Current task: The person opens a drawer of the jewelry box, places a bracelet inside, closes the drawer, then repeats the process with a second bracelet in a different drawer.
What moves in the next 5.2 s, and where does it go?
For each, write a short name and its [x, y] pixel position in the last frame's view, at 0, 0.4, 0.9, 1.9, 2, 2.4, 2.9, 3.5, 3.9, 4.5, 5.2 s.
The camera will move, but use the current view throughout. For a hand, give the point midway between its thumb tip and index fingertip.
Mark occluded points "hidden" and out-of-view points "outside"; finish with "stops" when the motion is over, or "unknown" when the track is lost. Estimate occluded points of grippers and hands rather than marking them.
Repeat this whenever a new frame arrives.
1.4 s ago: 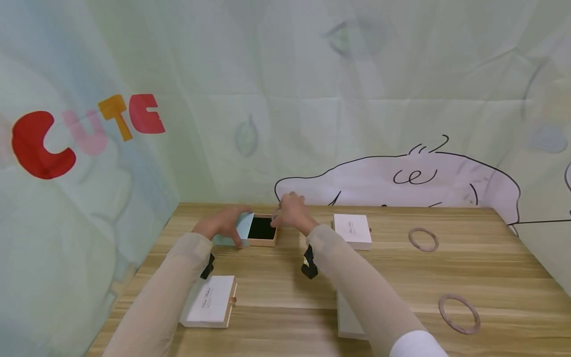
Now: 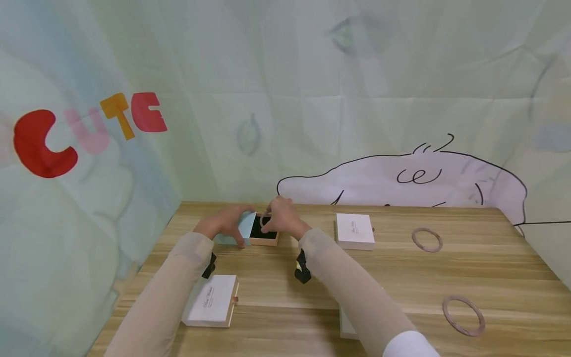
right hand: [254, 223] [251, 224] [250, 226] [249, 228] [249, 228] [248, 229] [249, 230] [248, 231] [247, 226] [264, 211] [273, 222]

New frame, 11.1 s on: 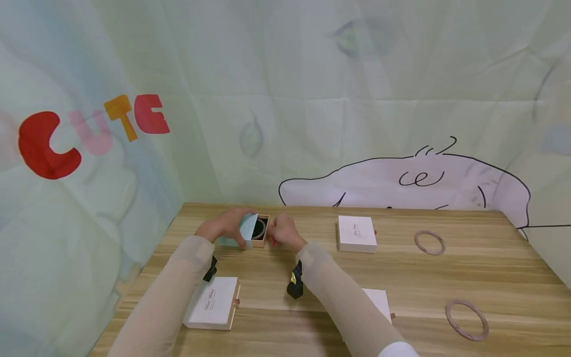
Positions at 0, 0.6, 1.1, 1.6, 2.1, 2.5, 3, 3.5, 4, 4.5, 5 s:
left hand: [243, 228] [242, 228] [243, 228] [243, 229] [242, 228] [242, 228] [242, 228] [243, 228] [244, 226] [248, 224] [254, 224]
right hand: [263, 233] [259, 233] [257, 231] [254, 231] [253, 232] [252, 232] [250, 232] [250, 232] [251, 226] [258, 223] [264, 227]

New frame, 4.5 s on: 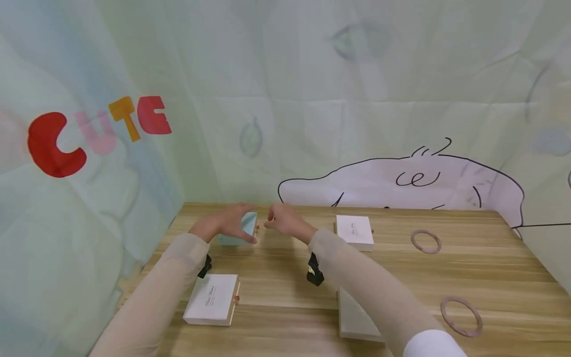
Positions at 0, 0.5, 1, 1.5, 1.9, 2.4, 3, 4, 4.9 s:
left hand: [248, 223] [254, 223] [264, 226] [276, 229] [289, 233] [305, 240] [321, 250] [346, 274] [360, 298]
right hand: [257, 222] [264, 225] [272, 228] [282, 230] [291, 235] [306, 240] [328, 248] [365, 269] [378, 291]

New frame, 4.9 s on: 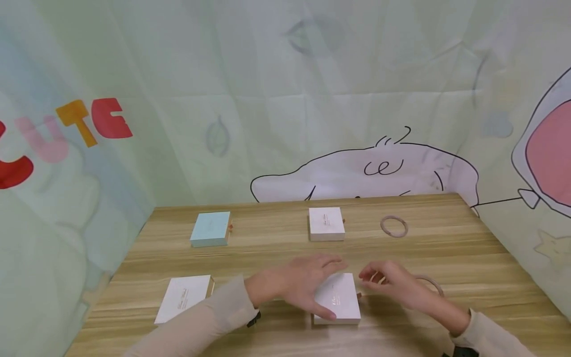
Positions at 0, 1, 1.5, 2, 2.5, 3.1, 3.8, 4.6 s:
right hand: [348, 279] [344, 292] stops

